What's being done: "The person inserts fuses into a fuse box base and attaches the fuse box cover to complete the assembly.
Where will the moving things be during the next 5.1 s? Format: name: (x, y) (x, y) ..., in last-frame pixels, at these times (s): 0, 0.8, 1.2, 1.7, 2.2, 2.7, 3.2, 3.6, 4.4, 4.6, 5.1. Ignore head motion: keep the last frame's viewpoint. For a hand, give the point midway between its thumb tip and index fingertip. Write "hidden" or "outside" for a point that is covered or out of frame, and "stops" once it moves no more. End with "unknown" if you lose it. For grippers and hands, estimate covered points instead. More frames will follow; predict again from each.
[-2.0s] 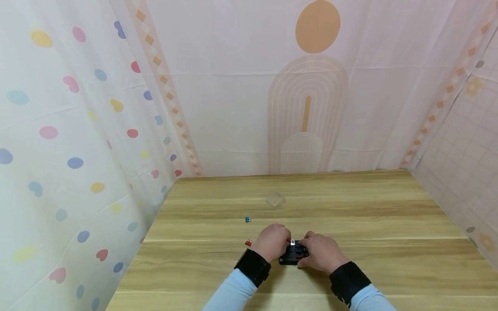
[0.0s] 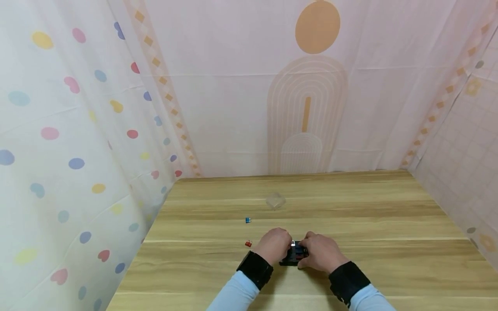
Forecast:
left hand: (275, 246) (275, 247) (275, 248) (275, 247) (274, 247) (275, 247) (267, 241) (256, 238) (241, 236) (237, 239) (237, 245)

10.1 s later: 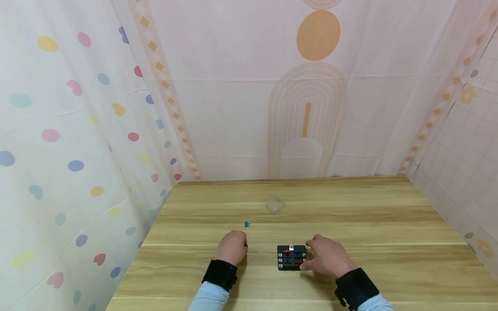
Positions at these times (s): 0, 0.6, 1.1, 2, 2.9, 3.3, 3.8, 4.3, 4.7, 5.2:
red blade fuse: hidden (250, 242) (254, 239) (262, 236) (273, 238) (276, 240) (278, 241) (280, 242) (283, 244) (285, 247)
left hand: (234, 247) (237, 244) (241, 240) (250, 237) (261, 239) (263, 241) (265, 242) (268, 244) (270, 245) (273, 248)

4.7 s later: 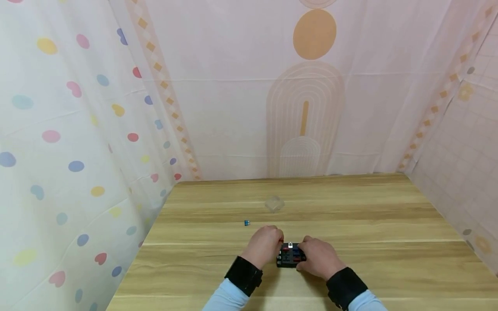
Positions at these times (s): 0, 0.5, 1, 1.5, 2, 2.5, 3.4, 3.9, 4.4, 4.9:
left hand: (269, 243) (273, 246) (274, 249) (275, 251) stops

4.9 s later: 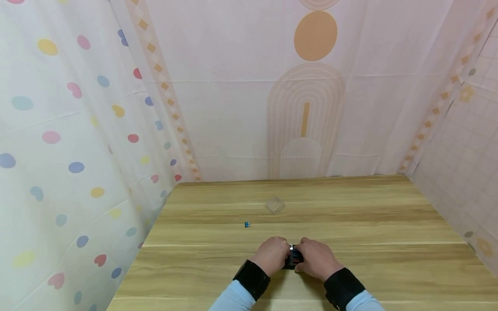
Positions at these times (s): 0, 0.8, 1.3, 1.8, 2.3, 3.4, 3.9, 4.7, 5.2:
left hand: (273, 255) (273, 256) (273, 256) (273, 256) (274, 256) (269, 253) (257, 245) (241, 233) (235, 230)

